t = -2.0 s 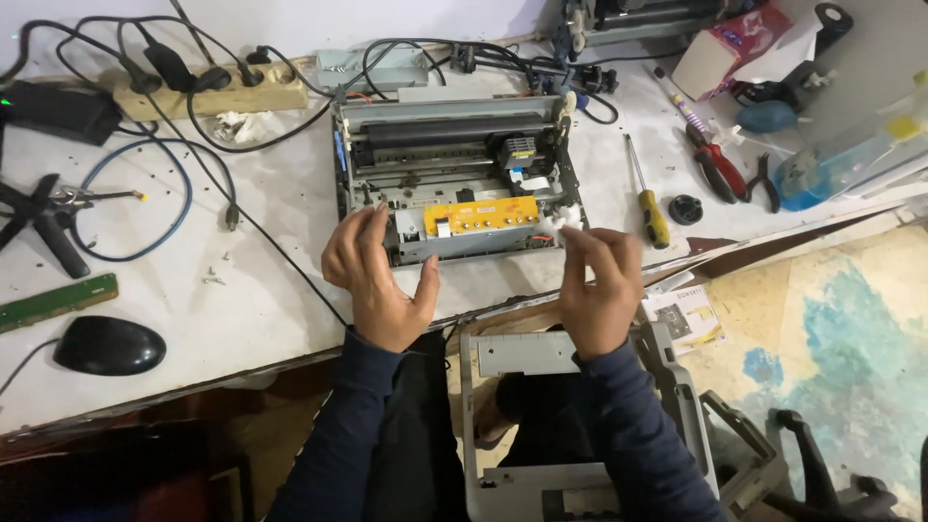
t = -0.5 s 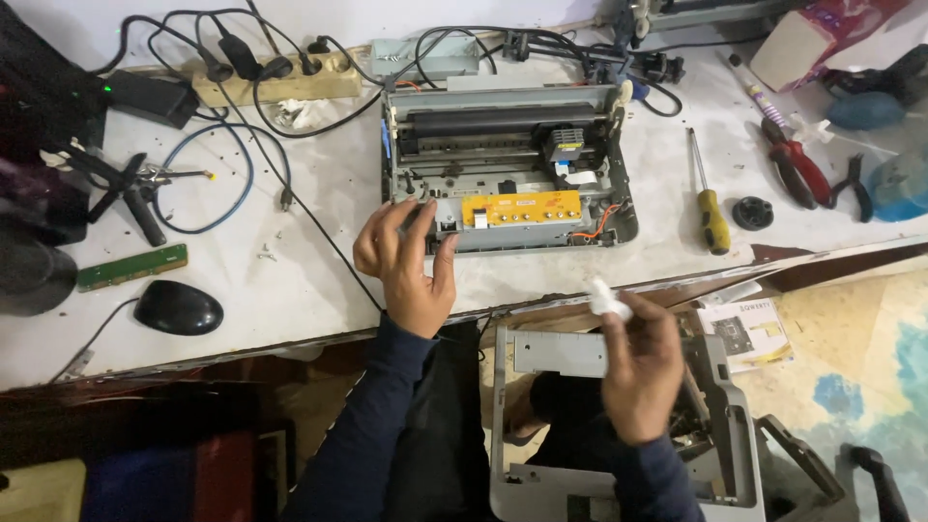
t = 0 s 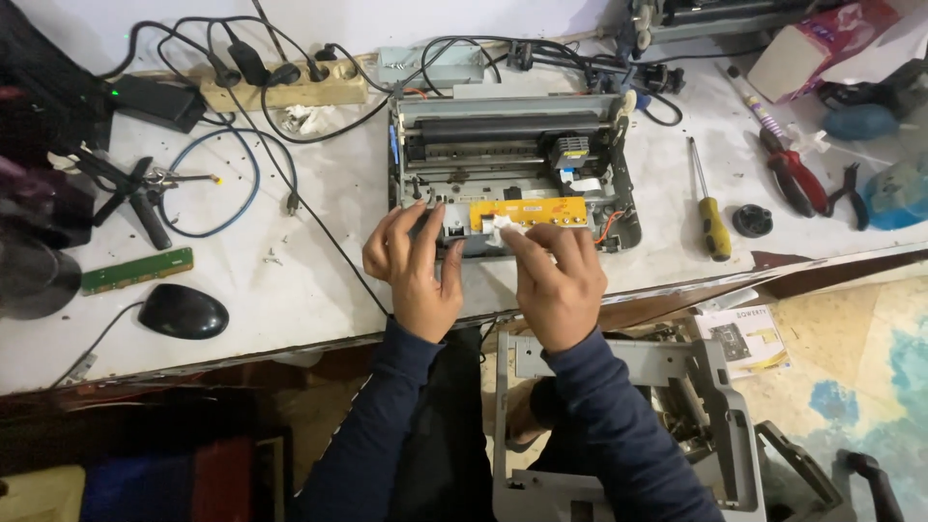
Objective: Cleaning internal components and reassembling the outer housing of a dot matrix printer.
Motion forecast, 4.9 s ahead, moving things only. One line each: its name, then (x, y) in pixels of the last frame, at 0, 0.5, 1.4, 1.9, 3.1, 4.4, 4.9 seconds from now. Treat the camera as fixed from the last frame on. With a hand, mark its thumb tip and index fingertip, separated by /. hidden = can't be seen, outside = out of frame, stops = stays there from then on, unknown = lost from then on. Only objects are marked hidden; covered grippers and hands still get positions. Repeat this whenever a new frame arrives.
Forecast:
crumpled white tissue: (502, 228) (642, 273) hidden hidden hidden hidden hidden
left hand: (462, 240)/(444, 206) (462, 240)/(441, 208) (476, 237)/(439, 207) (478, 238)/(435, 205) (477, 236)/(480, 206) (520, 463)/(489, 389) (493, 480)/(458, 386)
right hand: (521, 237)/(507, 235) (640, 283)/(649, 273) (781, 388)/(776, 380) (711, 427)/(724, 443) (712, 432)/(745, 462) (730, 455)/(741, 434) unknown

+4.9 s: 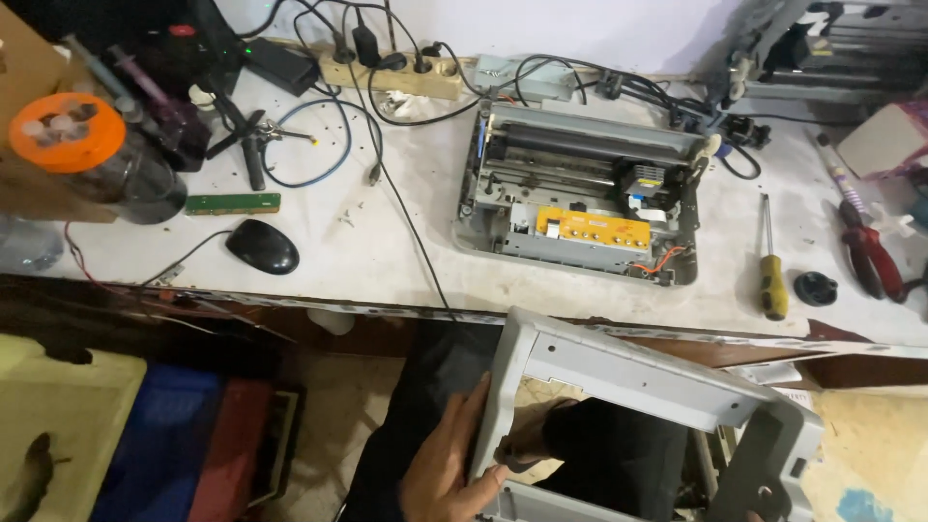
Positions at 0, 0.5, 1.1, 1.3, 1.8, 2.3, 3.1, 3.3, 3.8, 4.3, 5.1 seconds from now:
grey printer outer housing: (638, 435) (651, 432) (596, 388) (599, 390) (575, 373) (598, 359) (603, 170) (599, 171) (592, 176) stops
left hand: (507, 463)/(489, 372) (492, 455)/(478, 352) (458, 411)/(455, 338) (462, 415)/(458, 341) (456, 416)/(446, 334) (468, 383)/(457, 305) (502, 98)/(480, 82) (493, 100)/(477, 90) (494, 106)/(479, 102) (503, 112)/(484, 101) (486, 138)/(499, 123)

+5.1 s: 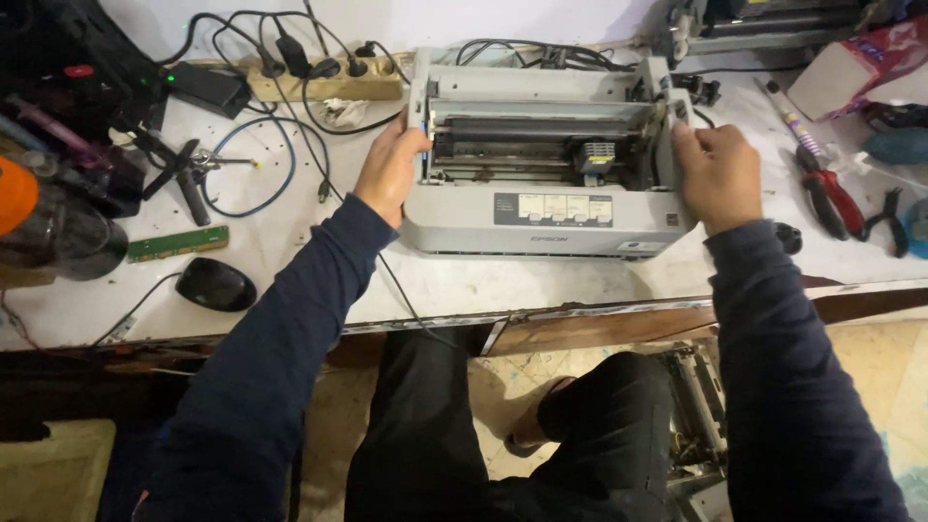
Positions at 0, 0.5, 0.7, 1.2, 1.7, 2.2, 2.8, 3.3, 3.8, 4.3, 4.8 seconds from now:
grey printer outer housing: (542, 160) (543, 160) (544, 160) (545, 162) (544, 156) (546, 157) (544, 161) (545, 207) stops
dot matrix printer chassis: (539, 148) (539, 148) (539, 148) (539, 148) (539, 148) (539, 148) (543, 148) (545, 195) (527, 197) (530, 196) (536, 196)
left hand: (425, 138)/(439, 119) (421, 131)/(425, 103) (421, 139)/(427, 110) (424, 138)/(415, 111) (415, 111)/(416, 108) (411, 93)/(412, 87) (424, 126)/(412, 122) (413, 174)/(405, 168) (408, 175)/(409, 165) (404, 188)/(412, 172) (392, 246)/(390, 213)
right hand: (681, 127)/(695, 169) (681, 127)/(689, 160) (678, 130)/(691, 167) (678, 132)/(684, 148) (681, 132)/(685, 146) (682, 125)/(693, 172) (672, 154)/(673, 207) (695, 221)/(712, 241) (620, 180)/(628, 211) (681, 172)/(670, 189) (696, 299)/(668, 318)

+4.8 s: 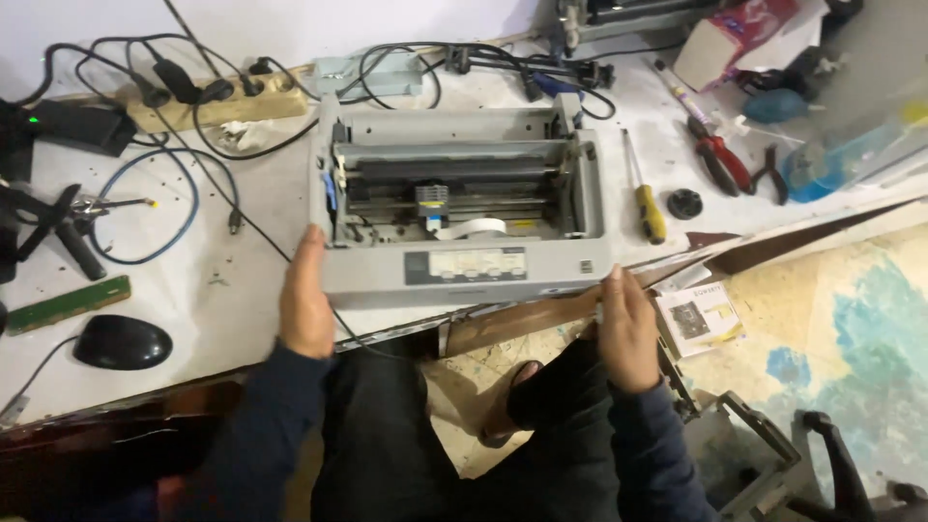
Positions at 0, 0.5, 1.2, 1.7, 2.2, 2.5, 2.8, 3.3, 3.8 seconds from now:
grey printer outer housing: (461, 203) (473, 180) (485, 183) (477, 199) (487, 195) (487, 193) (476, 203) (449, 198) (449, 198)
dot matrix printer chassis: (457, 194) (477, 174) (487, 177) (484, 191) (497, 190) (497, 188) (483, 193) (448, 194) (448, 194)
left hand: (321, 265)/(313, 231) (334, 115)/(333, 114) (499, 332)/(442, 310) (474, 319)/(440, 301) (471, 322)/(405, 294) (464, 328)/(428, 299) (461, 335)/(435, 306) (425, 356)/(412, 326) (356, 383)/(359, 410)
right hand: (618, 272)/(598, 294) (529, 343)/(529, 308) (696, 158)/(686, 130) (651, 211)/(633, 195) (673, 226)/(686, 207) (649, 212)/(678, 194) (662, 208)/(680, 195) (682, 239)/(694, 224) (730, 246)/(734, 233)

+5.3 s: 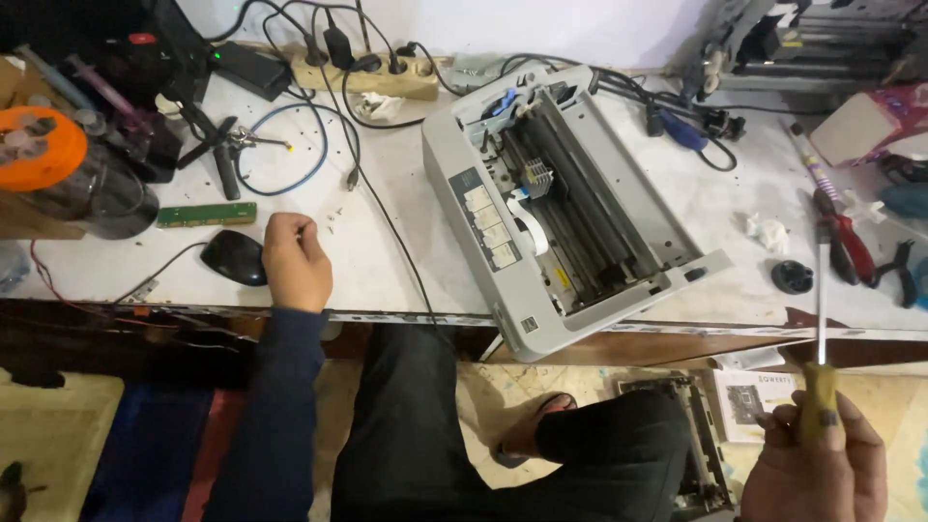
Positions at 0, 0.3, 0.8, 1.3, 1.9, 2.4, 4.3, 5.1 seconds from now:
yellow-handled screwdriver: (821, 370) (764, 409) (658, 436) (656, 446) (647, 449) (639, 442) (776, 224) (910, 171)
small screw: hidden hidden (500, 366) (507, 369) (506, 386) (484, 370) (646, 216) (717, 178)
left hand: (306, 229)/(308, 229) (351, 279)/(364, 272) (473, 365)/(484, 365) (492, 369)/(505, 367) (501, 384)/(512, 385) (499, 390)/(526, 368) (591, 311)/(560, 176) (568, 183)/(470, 156)
right hand: (826, 419)/(836, 402) (811, 469)/(847, 447) (727, 484)/(753, 467) (722, 490)/(743, 484) (714, 487)/(733, 481) (700, 495)/(725, 479) (844, 258)/(836, 243) outside

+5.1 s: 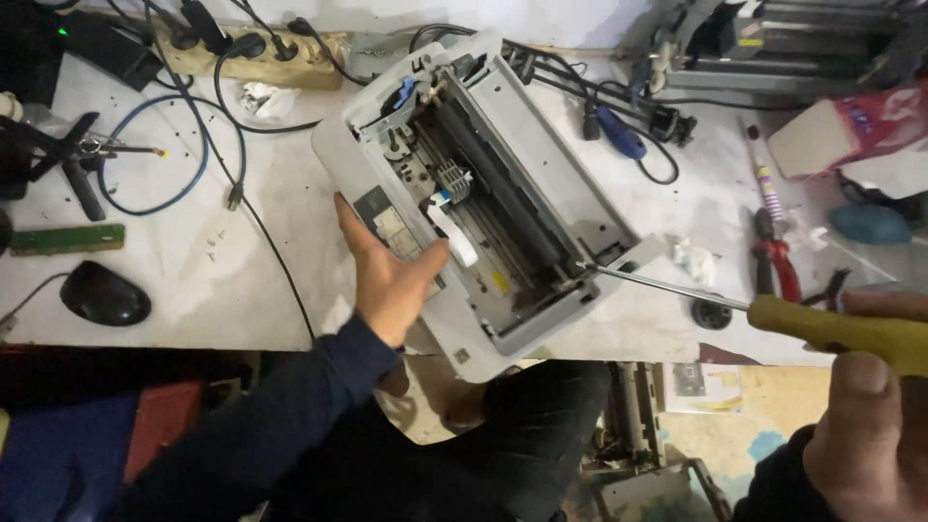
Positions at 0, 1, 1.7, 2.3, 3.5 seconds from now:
grey printer outer housing: (478, 206) (529, 254) (512, 248) (510, 253) (503, 253)
dot matrix printer chassis: (481, 206) (527, 252) (505, 248) (499, 251) (486, 249)
yellow-handled screwdriver: (761, 312) (759, 370) (383, 212) (375, 196) hidden
small screw: (583, 265) (546, 318) (331, 271) (338, 265) hidden
left hand: (440, 240)/(336, 198) (480, 203)/(539, 125) (381, 194)/(387, 168) (382, 190)/(387, 169) (374, 193)/(384, 167)
right hand: (865, 353)/(845, 304) (894, 408)/(880, 375) (387, 169)/(384, 161) (376, 171)/(377, 141) unknown

